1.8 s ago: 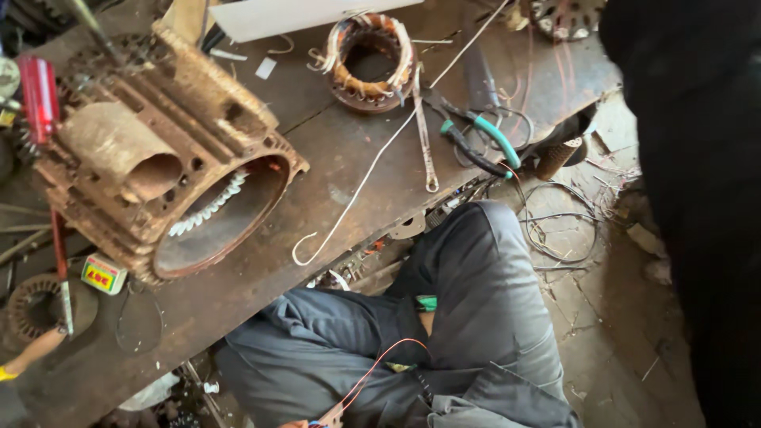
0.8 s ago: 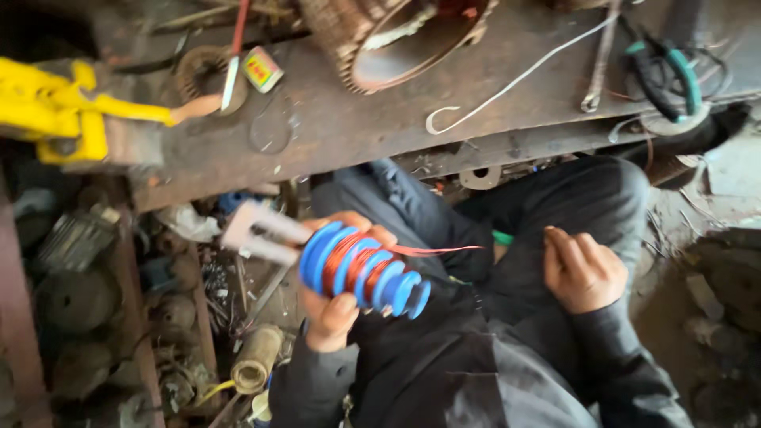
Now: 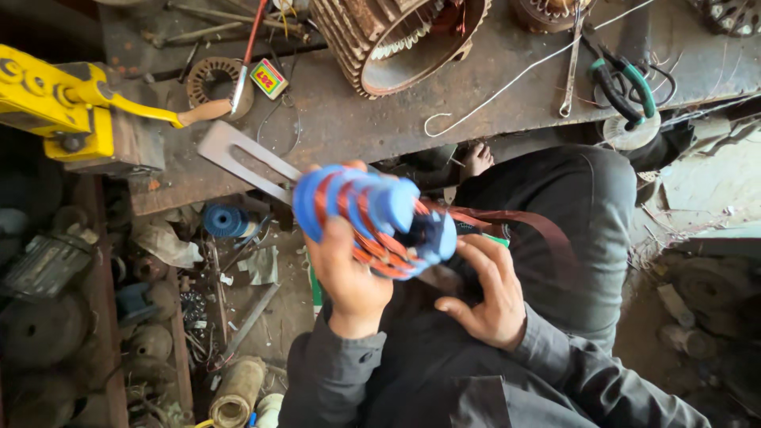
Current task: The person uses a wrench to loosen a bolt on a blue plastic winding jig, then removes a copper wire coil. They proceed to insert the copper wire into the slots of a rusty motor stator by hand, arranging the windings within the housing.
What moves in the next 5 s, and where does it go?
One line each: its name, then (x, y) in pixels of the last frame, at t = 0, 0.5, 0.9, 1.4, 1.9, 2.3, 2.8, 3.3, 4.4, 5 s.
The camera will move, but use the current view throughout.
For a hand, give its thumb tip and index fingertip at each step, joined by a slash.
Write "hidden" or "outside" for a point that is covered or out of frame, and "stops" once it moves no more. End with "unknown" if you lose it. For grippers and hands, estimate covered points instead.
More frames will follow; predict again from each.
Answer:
blue plastic winding jig with slotted metal bar: (369, 220) (399, 195) (443, 193) (411, 225) (409, 246) (431, 223) (428, 232) (444, 248) (449, 242) (454, 240)
copper wire coil bundle: (369, 238) (411, 190) (459, 170) (410, 229) (421, 238) (405, 221) (405, 221) (419, 238) (429, 235) (435, 234)
steel ring wrench: (572, 59) (572, 59) (572, 59) (572, 59) (572, 59) (572, 59) (572, 59) (590, 79) (597, 119) (546, 193)
left hand: (334, 225)/(328, 171) (365, 227)/(341, 175) (411, 220)/(391, 170) (395, 218)/(370, 200) (396, 232)/(385, 225) (416, 230)/(410, 175) (412, 229)/(408, 189) (428, 254)/(424, 213) (435, 247)/(433, 210) (443, 248)/(441, 207)
right hand: (435, 302)/(461, 242) (456, 258)/(451, 238) (472, 260)/(466, 258) (461, 267)/(452, 276) (462, 282)/(457, 296) (468, 279)/(451, 299) (465, 284)/(451, 284) (551, 135)/(574, 127) (629, 144)/(623, 150) (561, 253)/(571, 220)

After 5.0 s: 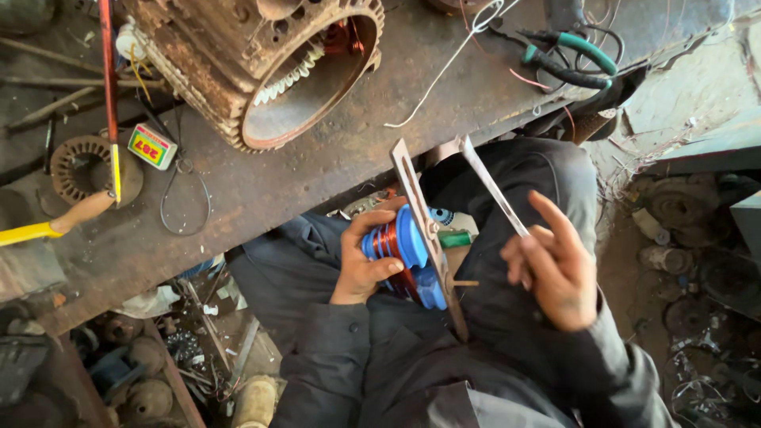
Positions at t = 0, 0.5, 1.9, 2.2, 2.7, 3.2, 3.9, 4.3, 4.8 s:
blue plastic winding jig with slotted metal bar: (413, 252) (412, 245) (432, 252) (459, 251) (453, 223) (457, 239) (462, 229) (462, 230) (457, 224)
copper wire coil bundle: (390, 250) (390, 242) (403, 236) (432, 237) (428, 225) (429, 231) (434, 226) stops
steel ring wrench: (497, 196) (503, 235) (481, 245) (523, 226) (463, 258) (517, 198) (518, 250) (520, 136) (479, 257)
left hand: (401, 266)/(392, 216) (397, 255)/(391, 205) (402, 255)/(412, 209) (433, 249)/(455, 209) (433, 209)/(444, 177) (428, 227)/(448, 188) (433, 219)/(450, 182) (436, 220)/(455, 183) (435, 213)/(450, 176)
right hand: (535, 243)/(541, 201) (517, 270)/(516, 239) (520, 250)/(509, 223) (648, 143)/(593, 163) (408, 371)/(376, 359) (549, 134)/(538, 128) (533, 289)/(535, 290) (539, 109)/(536, 73) (490, 321)/(460, 304)

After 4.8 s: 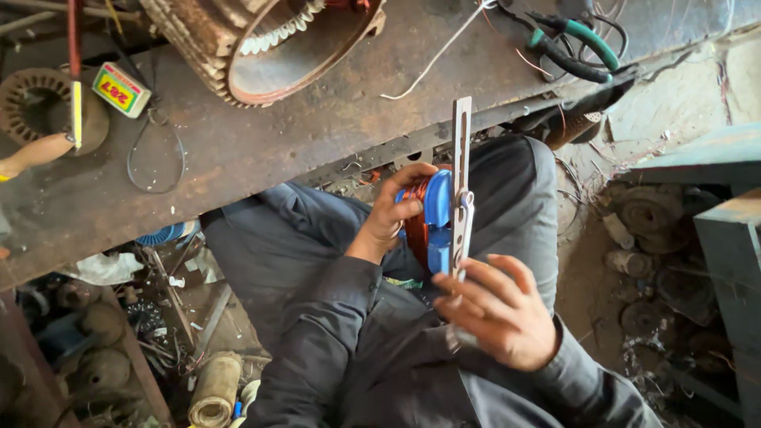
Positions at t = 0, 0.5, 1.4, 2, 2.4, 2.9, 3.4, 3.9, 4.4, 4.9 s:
blue plastic winding jig with slotted metal bar: (439, 221) (443, 218) (446, 220) (439, 219) (445, 226) (450, 221) (481, 197) (485, 195) (496, 192) (493, 184)
copper wire coil bundle: (415, 220) (419, 215) (422, 217) (417, 216) (424, 227) (430, 223) (484, 211) (483, 207) (487, 202) (487, 196)
steel ring wrench: (464, 250) (474, 247) (561, 218) (531, 41) (517, 73) stops
left hand: (418, 207)/(435, 173) (423, 206)/(440, 170) (429, 207)/(441, 171) (423, 211)/(437, 173) (434, 226)/(447, 186) (437, 212)/(448, 176) (427, 201)/(448, 152) (458, 205)/(456, 169) (485, 231)/(457, 188) (476, 193)/(456, 171)
right hand: (467, 317)/(439, 298) (471, 280)/(485, 252) (538, 244)/(557, 215) (523, 118)/(524, 96) (477, 219)/(480, 202) (484, 225)/(489, 205) (514, 222)/(501, 191) (518, 202)/(495, 182) (535, 193)/(524, 184) (530, 189)/(521, 175)

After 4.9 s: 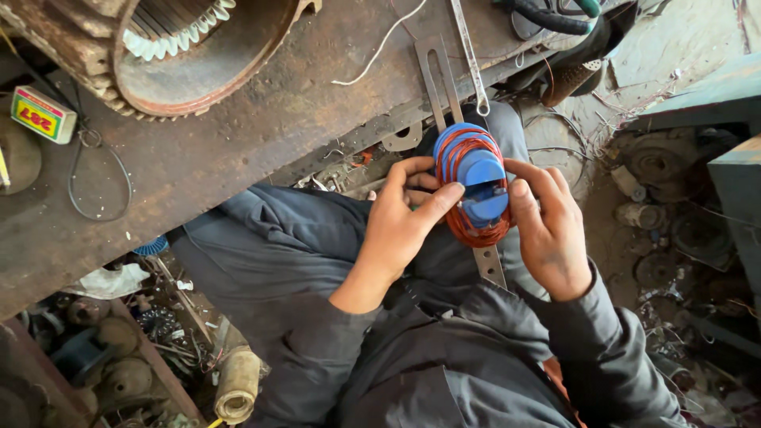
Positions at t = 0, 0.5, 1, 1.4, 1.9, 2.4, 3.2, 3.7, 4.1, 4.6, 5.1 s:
blue plastic winding jig with slotted metal bar: (476, 178) (479, 177) (487, 176) (481, 184) (485, 185) (487, 183) stops
copper wire coil bundle: (470, 193) (470, 193) (475, 191) (473, 195) (473, 191) (480, 194) (490, 189) (501, 186) (494, 188) (494, 196) (500, 191)
left hand: (456, 191)/(435, 165) (467, 189)/(437, 155) (466, 201)/(439, 158) (458, 199)/(431, 154) (475, 200)/(462, 195) (476, 193)/(466, 203) (479, 225)/(483, 220) (469, 218)/(465, 216) (484, 218)/(493, 215) (494, 215)/(489, 213) (494, 215)/(494, 211)
right hand: (516, 184)/(508, 165) (505, 188)/(505, 162) (512, 189)/(513, 160) (520, 195)/(519, 173) (523, 201)/(522, 187) (521, 202)/(531, 198) (507, 233)/(519, 225) (548, 206)/(554, 204) (533, 231)/(537, 222) (626, 181)/(609, 172) (551, 131)/(548, 108)

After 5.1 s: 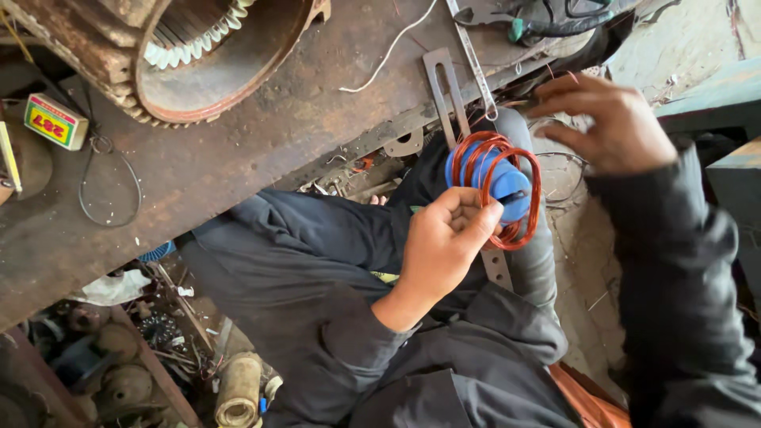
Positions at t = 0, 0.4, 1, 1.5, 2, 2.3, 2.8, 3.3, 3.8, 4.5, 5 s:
copper wire coil bundle: (497, 188) (499, 183) (512, 192) (504, 195) (500, 194) (502, 193) (499, 190) (518, 203) (579, 223) (523, 207) (522, 201)
left hand: (493, 211)/(493, 208) (509, 219)/(495, 209) (469, 205)/(463, 195) (466, 210)/(458, 202) (478, 211)/(467, 201) (466, 208)/(458, 200) (470, 209)/(465, 205) (503, 241)/(483, 208) (564, 264)/(555, 233) (463, 219)/(447, 192) (479, 224)/(452, 193)
right hand: (543, 128)/(538, 106) (525, 209)/(537, 182) (566, 196)/(562, 195) (523, 198)/(519, 189) (529, 193)/(522, 191) (522, 205)/(519, 201) (535, 200)/(529, 191) (547, 224)/(561, 205) (556, 193)/(554, 180) (524, 200)/(516, 191) (525, 195)/(517, 195)

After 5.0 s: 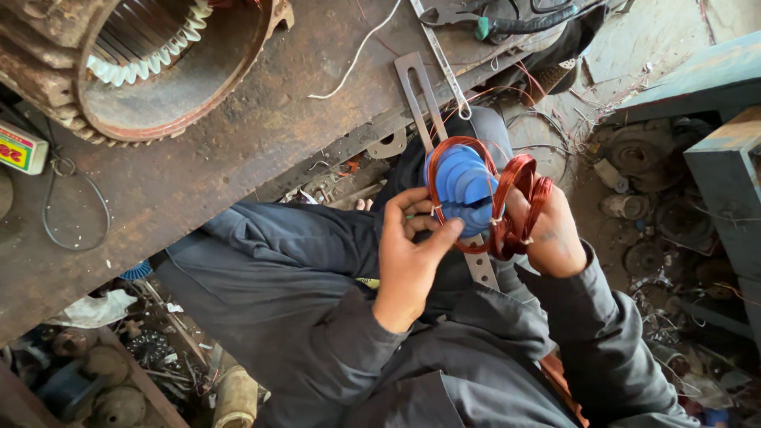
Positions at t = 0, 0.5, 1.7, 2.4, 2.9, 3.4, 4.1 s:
blue plastic winding jig with slotted metal bar: (464, 188) (464, 188) (464, 188) (472, 188) (603, 140) outside outside
copper wire coil bundle: (503, 202) (514, 199) (472, 264) (327, 322) (334, 287) (359, 247) (317, 240)
left hand: (460, 227)/(432, 195) (471, 228)/(439, 185) (476, 293)/(483, 250) (367, 350)/(387, 320) (387, 293)/(392, 278) (406, 263)/(407, 267) (318, 231)/(338, 172)
right hand: (506, 195)/(498, 195) (511, 187)/(499, 175) (499, 298)/(546, 251) (471, 259)/(495, 225) (531, 227)/(604, 185) outside (449, 80)/(448, 43)

